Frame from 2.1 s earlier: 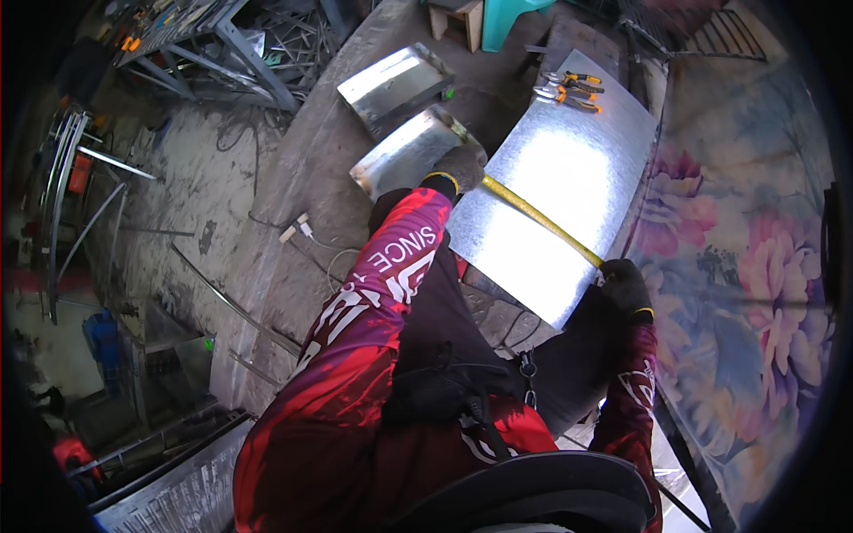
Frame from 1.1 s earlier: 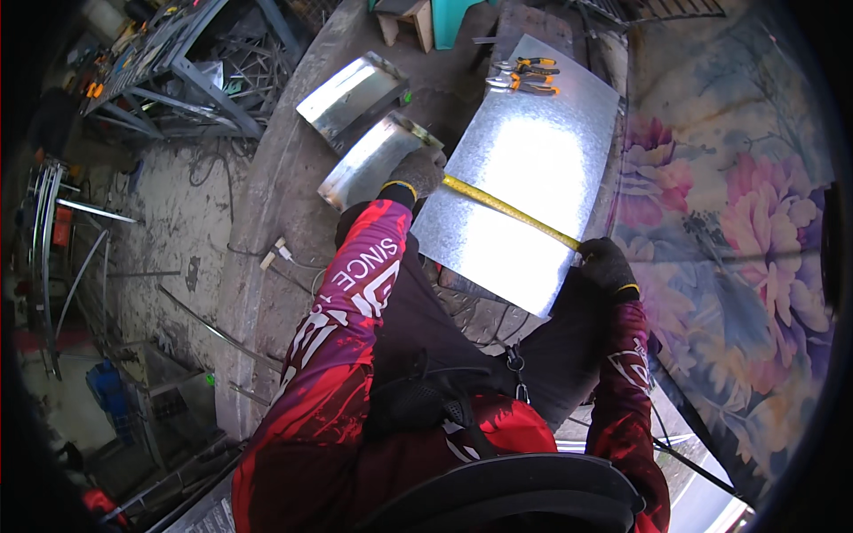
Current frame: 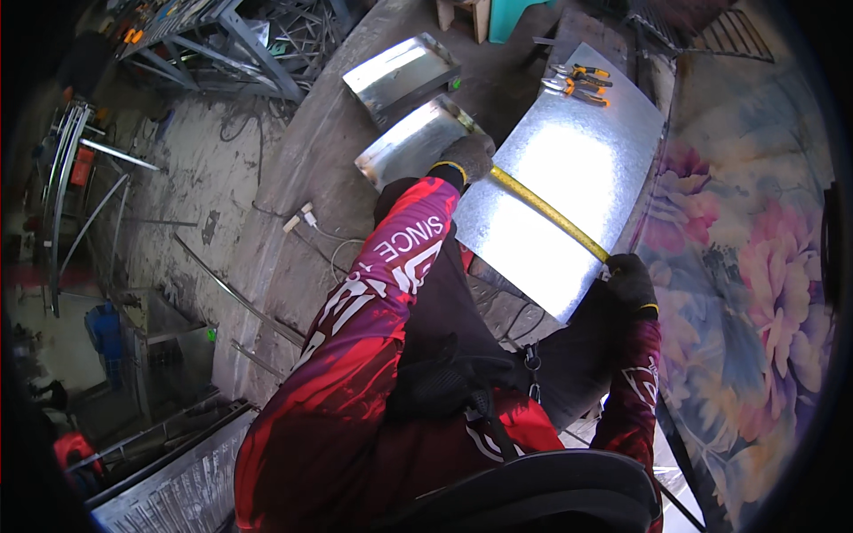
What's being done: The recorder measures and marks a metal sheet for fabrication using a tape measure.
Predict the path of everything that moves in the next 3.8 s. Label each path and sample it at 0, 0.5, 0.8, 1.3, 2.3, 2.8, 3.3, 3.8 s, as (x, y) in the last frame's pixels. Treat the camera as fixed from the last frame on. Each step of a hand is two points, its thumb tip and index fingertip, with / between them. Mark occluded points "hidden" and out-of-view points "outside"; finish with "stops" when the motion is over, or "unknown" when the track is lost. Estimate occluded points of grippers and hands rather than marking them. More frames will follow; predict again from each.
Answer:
yellow tape measure: (552, 215) (553, 207) (552, 208) (551, 209) (549, 210) (563, 198) (498, 168) (477, 194)
left hand: (488, 164)/(487, 158) (477, 127)/(445, 109) (439, 110)/(436, 112) (442, 109)/(439, 113) (449, 119)/(424, 110) (501, 145)/(494, 140) (402, 122)/(400, 121) (389, 118)/(381, 110)
right hand: (616, 273)/(614, 264) (616, 274)/(615, 262) (615, 273)/(614, 262) (614, 271)/(612, 262) (613, 270)/(610, 263) (616, 273)/(615, 261) (557, 235)/(567, 218) (560, 246)/(568, 227)

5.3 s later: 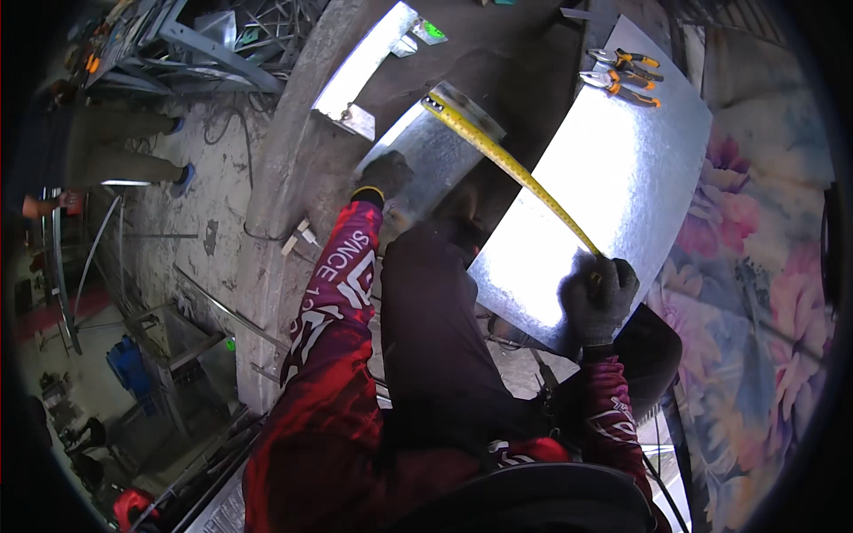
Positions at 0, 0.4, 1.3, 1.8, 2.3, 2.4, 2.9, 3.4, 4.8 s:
yellow tape measure: (522, 176) (529, 164) (376, 224) (423, 221) (416, 208) stops
left hand: (405, 171)/(398, 162) (412, 185)/(415, 183) (378, 195)/(377, 194) (393, 187)/(392, 192) (518, 267)/(516, 250) (533, 300)/(530, 280) (536, 293)/(533, 277) (535, 285)/(531, 273) (536, 279)/(530, 271)
right hand: (584, 276)/(596, 258) (577, 269)/(588, 252) (415, 310)/(423, 283) (458, 286)/(474, 266) (464, 277)/(477, 261) (467, 294)/(479, 279) (471, 290)/(482, 277) (469, 283)/(479, 272) (470, 277)/(478, 270)

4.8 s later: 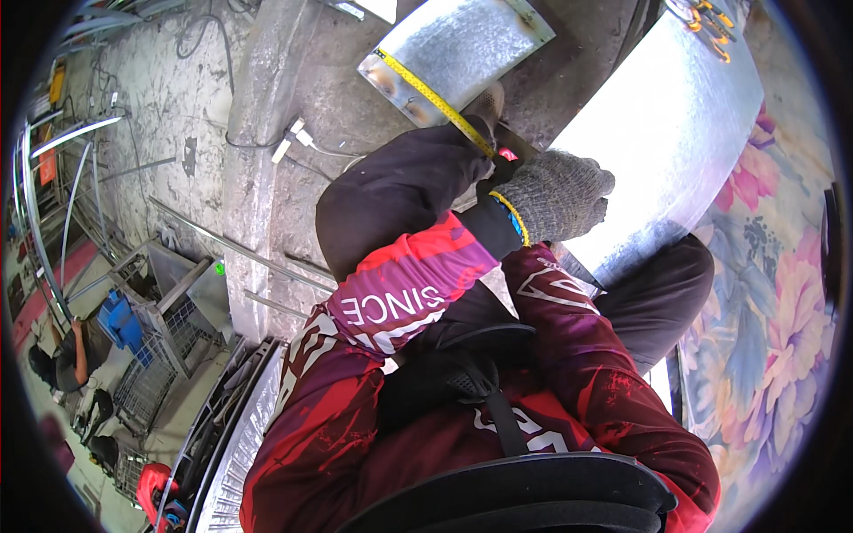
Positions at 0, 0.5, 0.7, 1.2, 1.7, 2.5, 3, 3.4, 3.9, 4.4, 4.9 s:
yellow tape measure: (439, 101) (438, 100) (438, 99) (413, 108) (365, 95) (644, 207) (627, 187) (624, 182) stops
left hand: (600, 204)/(593, 194) (599, 205)/(593, 192) (599, 203)/(593, 191) (617, 185)/(624, 169) (53, 344)/(45, 221) (586, 111)/(579, 97) (554, 94)/(549, 84) (546, 90)/(546, 79) (543, 85)/(545, 66) (556, 72)/(551, 66) (541, 70)/(541, 60)
right hand: (497, 185)/(503, 177) (494, 180)/(499, 174) (495, 180)/(500, 174) (448, 201)/(451, 195) (451, 257)/(449, 225) (664, 290)/(677, 271) (657, 277)/(665, 255) (657, 273)/(664, 253) (654, 270)/(656, 254) (653, 275)/(658, 249) (654, 273)/(659, 247)

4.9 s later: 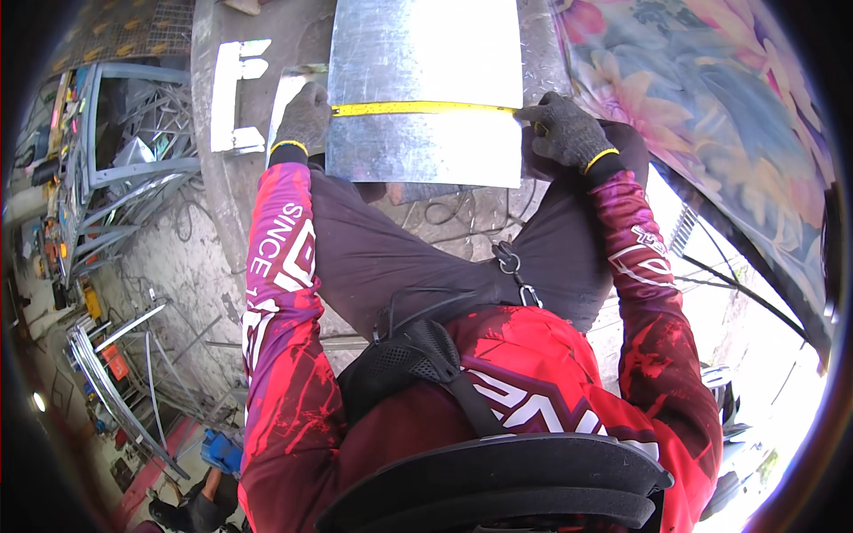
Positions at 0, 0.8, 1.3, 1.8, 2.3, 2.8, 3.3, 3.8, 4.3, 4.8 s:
left hand: (323, 104)/(320, 99) (349, 106)/(341, 82) (440, 170)/(434, 124) (461, 167)/(439, 128) (457, 160)/(436, 124) stops

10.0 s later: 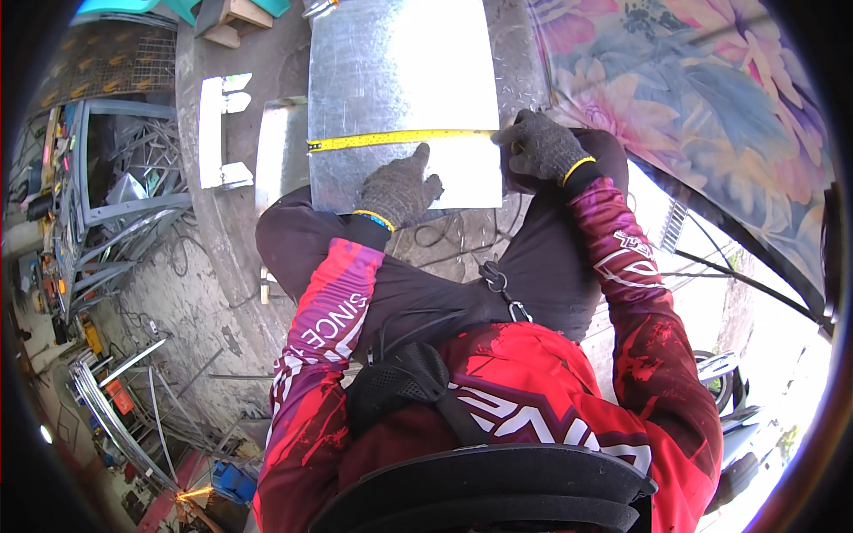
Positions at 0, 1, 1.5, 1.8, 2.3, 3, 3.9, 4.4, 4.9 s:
left hand: (438, 182)/(417, 149) (435, 184)/(416, 148) (435, 184)/(418, 145) (437, 184)/(419, 143) (438, 185)/(421, 144) (441, 186)/(429, 145) (451, 190)/(438, 147) (458, 191)/(445, 146) (461, 191)/(449, 146)

